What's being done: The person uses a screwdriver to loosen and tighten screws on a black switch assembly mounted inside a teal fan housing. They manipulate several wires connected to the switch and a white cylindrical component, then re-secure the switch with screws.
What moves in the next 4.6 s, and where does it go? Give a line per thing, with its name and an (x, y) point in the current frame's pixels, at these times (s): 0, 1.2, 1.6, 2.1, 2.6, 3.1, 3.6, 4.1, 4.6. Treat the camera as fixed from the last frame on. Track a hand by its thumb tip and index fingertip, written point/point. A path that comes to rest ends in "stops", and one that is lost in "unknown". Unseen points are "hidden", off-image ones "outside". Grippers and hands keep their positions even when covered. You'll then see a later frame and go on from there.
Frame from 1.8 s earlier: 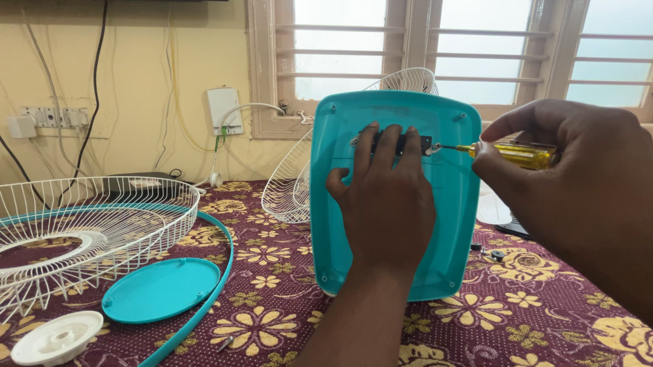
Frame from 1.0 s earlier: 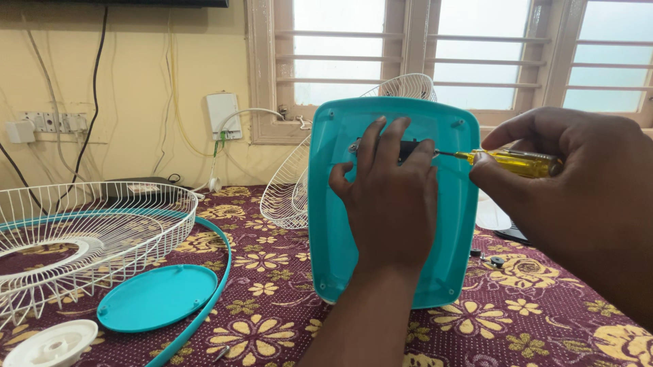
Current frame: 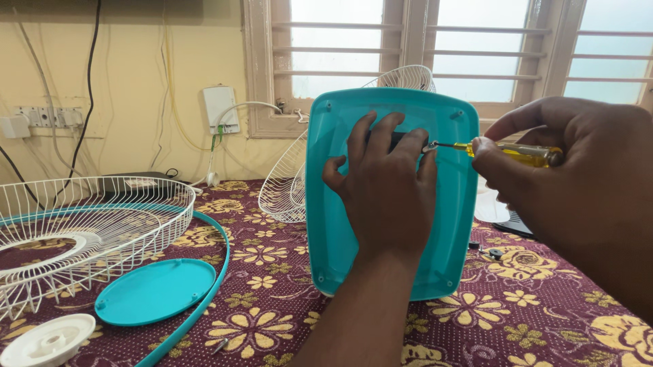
right hand: (479, 152)/(502, 144) (483, 149)/(511, 130) (473, 156)/(503, 138) (473, 151)/(493, 146) (473, 146)/(492, 141) (464, 162)/(473, 139) (473, 150)/(479, 145) (484, 148)/(507, 136) (476, 157)/(503, 143)

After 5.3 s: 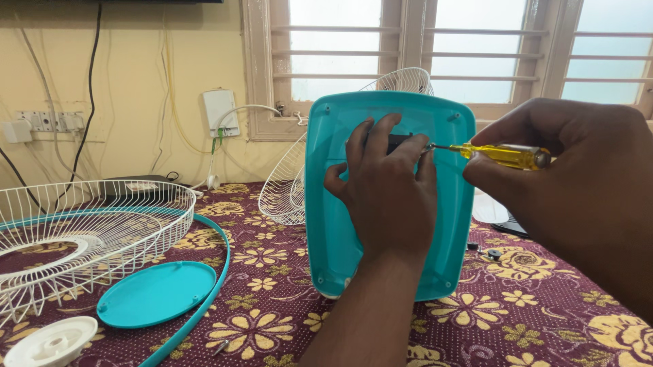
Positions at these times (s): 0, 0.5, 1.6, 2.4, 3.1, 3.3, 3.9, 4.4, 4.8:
right hand: (469, 167)/(488, 149) (468, 175)/(476, 152) (469, 161)/(492, 147) (471, 166)/(485, 154) (497, 137)/(498, 139) (493, 139)/(494, 144) (476, 152)/(497, 142) (470, 162)/(489, 142) (473, 171)/(484, 148)

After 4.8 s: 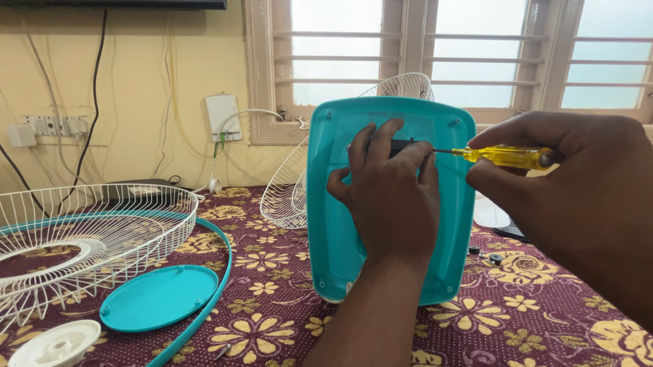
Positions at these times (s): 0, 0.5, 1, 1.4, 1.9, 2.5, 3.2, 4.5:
right hand: (475, 175)/(485, 153) (493, 136)/(490, 143) (485, 149)/(495, 141) (477, 164)/(499, 139) (477, 168)/(490, 147) (495, 135)/(498, 138) (485, 156)/(502, 139) (488, 162)/(492, 148)

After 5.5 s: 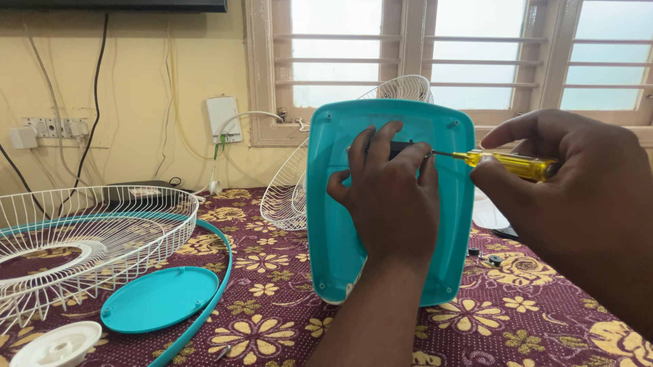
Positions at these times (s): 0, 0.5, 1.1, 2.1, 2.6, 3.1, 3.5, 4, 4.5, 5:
right hand: (477, 169)/(500, 148) (475, 174)/(488, 157) (488, 148)/(491, 151) (478, 176)/(480, 159) (490, 154)/(487, 155) (483, 159)/(489, 154) (477, 169)/(493, 152) (471, 175)/(481, 156) (490, 160)/(477, 160) (477, 167)/(498, 149)

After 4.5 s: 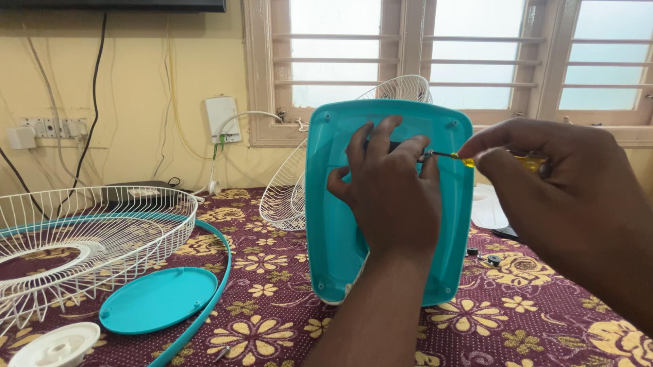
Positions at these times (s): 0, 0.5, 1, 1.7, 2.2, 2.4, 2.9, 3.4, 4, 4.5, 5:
yellow-handled screwdriver: (490, 160) (491, 161) (490, 162) (490, 164) (490, 164) (492, 164) (504, 154) (517, 151) (519, 156) (520, 160) (514, 166)
small metal screw: (425, 154) (427, 153) (429, 153) (431, 152) (432, 151) (432, 150) (428, 148) (418, 143) (415, 149) (411, 166) (408, 173)
left hand: (433, 161)/(424, 145) (432, 162)/(425, 146) (433, 162)/(429, 147) (433, 161)/(429, 152) (433, 159)/(428, 151) (433, 158)/(427, 152) (434, 156)/(426, 151) (429, 146)/(417, 143) (422, 153)/(416, 149) (406, 173)/(409, 167) (408, 179)/(386, 166)
right hand: (489, 160)/(476, 160) (476, 167)/(497, 149) (471, 171)/(491, 151) (473, 183)/(479, 162) (468, 178)/(477, 159) (469, 179)/(478, 160) (482, 163)/(490, 148) (492, 162)/(501, 143) (494, 164)/(506, 145) (499, 168)/(505, 151) (492, 177)/(498, 162)

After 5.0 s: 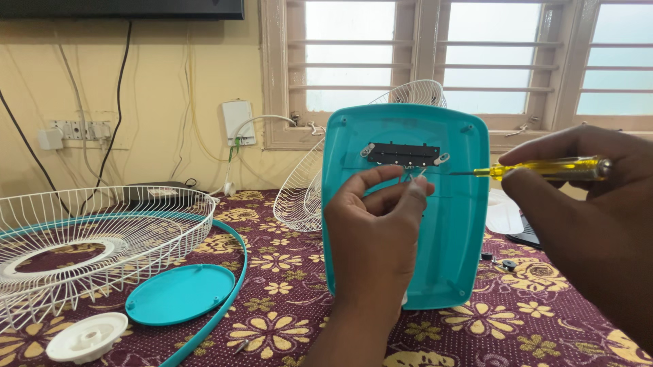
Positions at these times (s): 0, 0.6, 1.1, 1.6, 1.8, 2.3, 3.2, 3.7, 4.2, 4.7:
yellow-handled screwdriver: (527, 170) (500, 202) (409, 239) (337, 308) (314, 332) stops
left hand: (421, 181)/(400, 169) (397, 202)/(392, 195) (310, 226)/(300, 223) (235, 260)/(231, 255) (192, 258)/(182, 260) (264, 329)/(260, 316) (271, 339)/(262, 330) (259, 334)/(255, 332) (255, 339)/(245, 339) (258, 337)/(249, 330)
right hand: (506, 180)/(511, 166) (485, 207)/(486, 195) (400, 237)/(405, 228) (318, 331)/(309, 314) (302, 359)/(292, 341) outside/(289, 330) outside/(293, 335) outside/(295, 334) outside/(289, 335) outside/(290, 327)

